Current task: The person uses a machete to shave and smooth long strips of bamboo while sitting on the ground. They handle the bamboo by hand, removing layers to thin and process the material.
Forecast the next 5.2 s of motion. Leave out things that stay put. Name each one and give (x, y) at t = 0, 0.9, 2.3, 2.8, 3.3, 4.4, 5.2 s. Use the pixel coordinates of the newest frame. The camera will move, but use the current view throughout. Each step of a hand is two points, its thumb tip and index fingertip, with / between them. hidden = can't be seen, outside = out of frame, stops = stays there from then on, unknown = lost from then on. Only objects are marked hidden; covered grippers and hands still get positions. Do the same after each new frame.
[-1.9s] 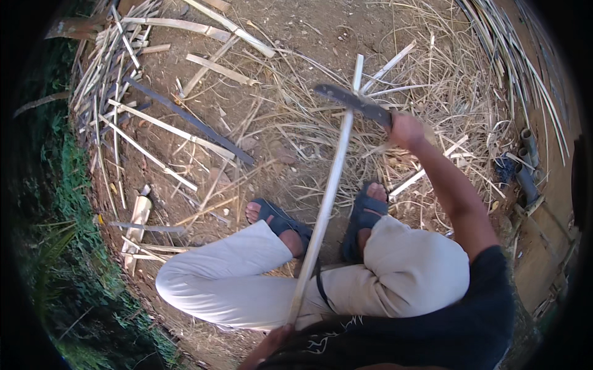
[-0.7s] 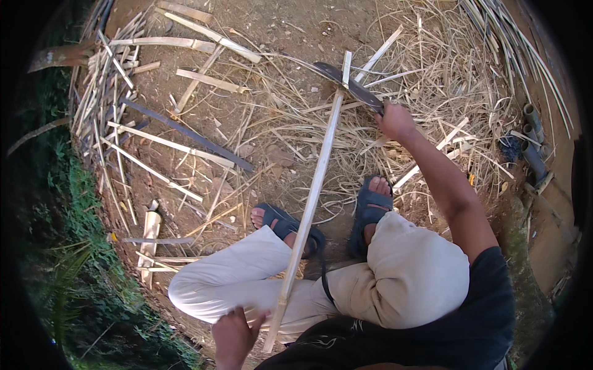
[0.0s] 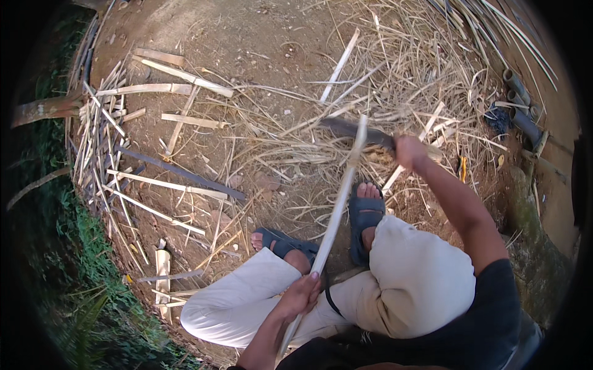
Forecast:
machete with wooden handle: (369, 135) (367, 147) (379, 133) (334, 206) (355, 145) (378, 105) (393, 100)
long bamboo strip with one dark side: (332, 231) (336, 239) (329, 170) (337, 173) (335, 191) (341, 212) (327, 212)
left hand: (318, 268)/(317, 287) (330, 272)/(328, 288) (319, 226)/(314, 225) (334, 218)/(338, 227) (330, 237)/(333, 247) (314, 292)/(315, 303) (286, 312)/(289, 323)
right hand: (389, 155)/(394, 146) (392, 168)/(398, 163) (387, 162)/(392, 168) (372, 205)/(370, 190) (383, 175)/(388, 166) (400, 126)/(405, 125) (408, 121)/(414, 124)

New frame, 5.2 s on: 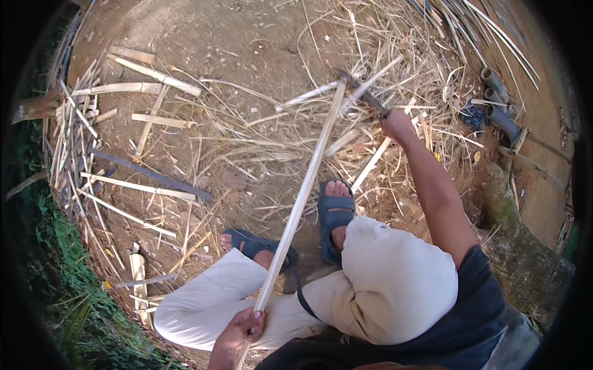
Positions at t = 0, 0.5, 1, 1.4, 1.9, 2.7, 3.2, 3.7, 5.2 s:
machete with wooden handle: (369, 97) (310, 154) (300, 186) (304, 201) (316, 146) (333, 117) (321, 135) (348, 112) (284, 156)
long bamboo strip with one dark side: (297, 211) (288, 188) (288, 175) (304, 183) (292, 193) (299, 210) (295, 207) (298, 216) (265, 177)
left hand: (259, 314)/(262, 324) (282, 247)/(285, 250) (278, 248)/(281, 256) (297, 252)/(302, 260) (285, 270)/(290, 279) (277, 308)/(283, 320) (274, 305)/(279, 315) (270, 318)/(273, 326) (260, 221)/(276, 231)
right hand: (383, 119)/(390, 122) (343, 170)/(351, 162) (334, 182)/(333, 165) (345, 198)/(346, 184) (355, 157)/(358, 148) (363, 135)/(364, 130) (350, 152)/(355, 147) (372, 129)/(376, 127) (318, 179)/(324, 170)

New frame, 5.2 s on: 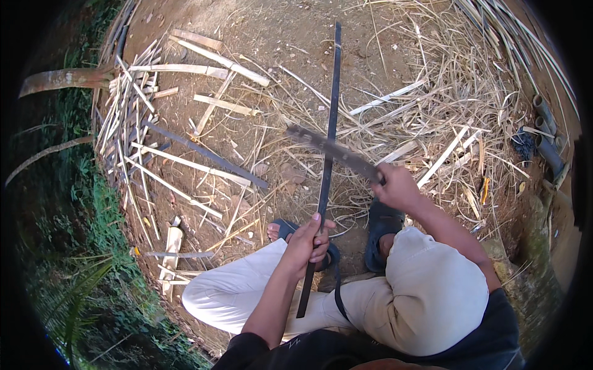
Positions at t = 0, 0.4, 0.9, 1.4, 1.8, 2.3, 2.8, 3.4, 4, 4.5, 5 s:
machete with wooden handle: (347, 157) (334, 182) (363, 114) (355, 116) (359, 96) (329, 238) (348, 160) (350, 163) (366, 114) (351, 145) (377, 148)
long bamboo strip with one dark side: (327, 174) (329, 181) (324, 197) (324, 212) (325, 217) (324, 214) (324, 218) (324, 215) (322, 219) (313, 226) (279, 204)
left hand: (316, 215)/(329, 228) (326, 235)/(329, 246) (308, 278)/(309, 285) (303, 306)/(301, 313) (301, 311)/(300, 319) (298, 312)/(294, 313) (299, 315)/(294, 316) (298, 310)/(294, 314) (294, 310)/(294, 317) (285, 309)/(291, 323) (267, 303)/(278, 320)
right hand: (375, 184)/(382, 176) (375, 187)/(377, 176) (393, 132)/(398, 130) (384, 133)/(388, 129) (387, 116)/(393, 115) (366, 226)/(364, 213) (386, 164)/(389, 157) (387, 173)/(391, 162) (392, 130)/(402, 129) (379, 160)/(385, 154) (390, 179)/(398, 173)

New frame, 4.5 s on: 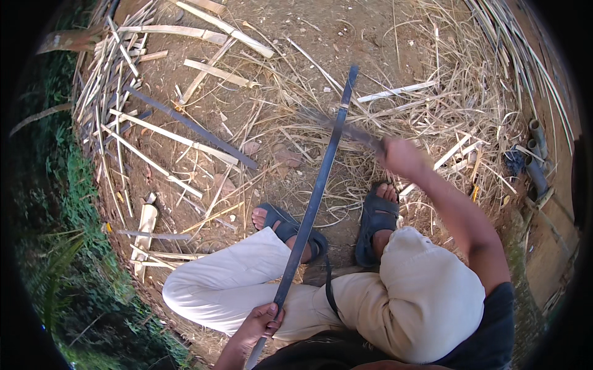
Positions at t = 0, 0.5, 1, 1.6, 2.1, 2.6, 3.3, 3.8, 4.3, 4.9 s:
machete with wooden handle: (356, 133) (380, 141) (380, 151) stops
long bamboo strip with one dark side: (309, 216) (274, 189) (295, 145) (300, 113) (303, 141) (142, 159) (334, 154) (332, 154) (333, 152) (386, 193)
left hand: (275, 305)/(281, 319) (257, 300)/(269, 317) (293, 226)/(309, 240) (268, 230)/(279, 251) (234, 273)/(236, 287) (166, 248)/(180, 267) (333, 201)/(342, 224) (329, 202)/(339, 222) (330, 203)/(339, 224) (273, 300)/(264, 299)
right hand: (383, 154)/(389, 148) (389, 174)/(398, 169) (350, 164)/(355, 172) (418, 24)/(422, 21) (463, 23)/(456, 25) (455, 73)/(466, 68) (335, 151)/(326, 164) (331, 156)/(326, 166) (331, 157)/(327, 165) (501, 63)/(473, 42)

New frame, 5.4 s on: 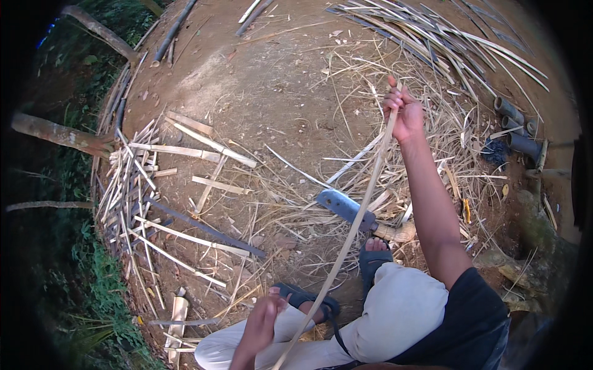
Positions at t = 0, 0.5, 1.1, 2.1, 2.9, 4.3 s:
machete with wooden handle: (357, 216) (357, 216) (362, 217) (321, 187) (332, 186) (311, 238)
long bamboo strip with one dark side: (350, 239) (314, 252) (313, 257) (310, 257) (313, 264) (314, 265)
left hand: (271, 302)/(285, 300) (310, 235)/(329, 245) (316, 235)/(326, 242) (308, 239)/(316, 259) (307, 259)/(316, 280) (315, 251)/(318, 265)
right hand: (403, 85)/(394, 84) (360, 205)/(368, 196) (377, 237)/(378, 213) (362, 213)/(353, 176) (361, 204)/(356, 181) (354, 239)/(337, 214)

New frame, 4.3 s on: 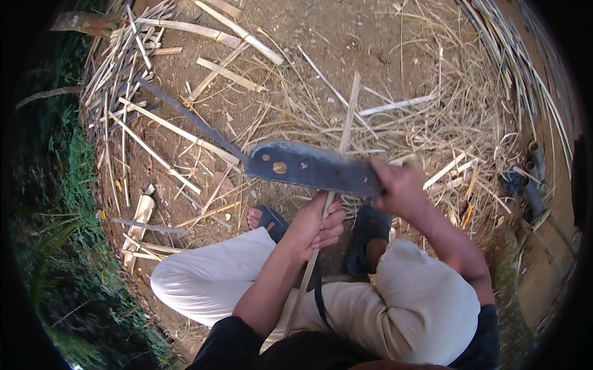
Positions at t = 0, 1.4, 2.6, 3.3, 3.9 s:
machete with wooden handle: (330, 173) (376, 122) (329, 186) (339, 157) (351, 142)
long bamboo strip with one dark side: (326, 211) (297, 208) (320, 213) (315, 217) (313, 223)
left hand: (331, 193)/(332, 212) (288, 200)/(306, 221) (313, 204)/(332, 216) (313, 216)/(321, 234) (309, 220)/(315, 238)
right hand: (376, 193)/(372, 158) (397, 160)/(400, 132) (373, 198)/(355, 173) (378, 177)/(363, 149) (378, 170)/(364, 141)

